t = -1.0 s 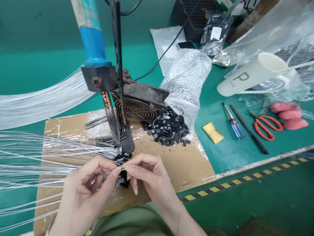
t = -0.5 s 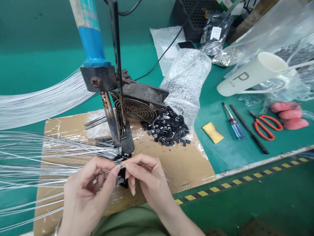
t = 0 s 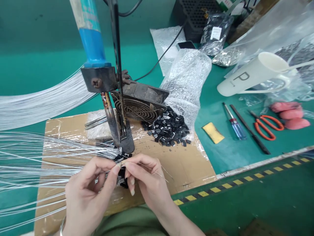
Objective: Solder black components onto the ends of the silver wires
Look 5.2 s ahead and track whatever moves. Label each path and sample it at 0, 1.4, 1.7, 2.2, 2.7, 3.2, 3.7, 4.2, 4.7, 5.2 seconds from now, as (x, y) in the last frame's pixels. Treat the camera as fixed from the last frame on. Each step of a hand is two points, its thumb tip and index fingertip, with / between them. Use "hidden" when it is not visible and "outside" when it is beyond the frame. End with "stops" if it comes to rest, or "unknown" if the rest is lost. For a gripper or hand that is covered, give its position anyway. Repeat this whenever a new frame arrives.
silver wire with small metal tip: (120, 165) (120, 162) (122, 164) (122, 162) (122, 162) (119, 160) stops
thin solder wire: (158, 174) (158, 177) (161, 172) (162, 173) (161, 175) (159, 177) (185, 173) (183, 173) (184, 177) (181, 172)
small black square component: hidden hidden hidden hidden hidden hidden hidden (157, 154) (158, 157) (150, 151)
left hand: (115, 167)/(115, 172) (114, 166)/(115, 170) (114, 168)/(114, 172) (115, 166)/(115, 169) (115, 167)/(113, 169) (115, 162)/(114, 165) (113, 162)/(115, 162) (112, 162)/(112, 164) stops
right hand: (127, 164)/(125, 169) (123, 165)/(122, 168) (125, 164)/(125, 169) (127, 163)/(124, 167) (127, 162)/(124, 168) (129, 161)/(124, 161) (164, 140)/(160, 142) (163, 143)/(159, 142) (158, 154)/(158, 158) (151, 155)/(149, 152)

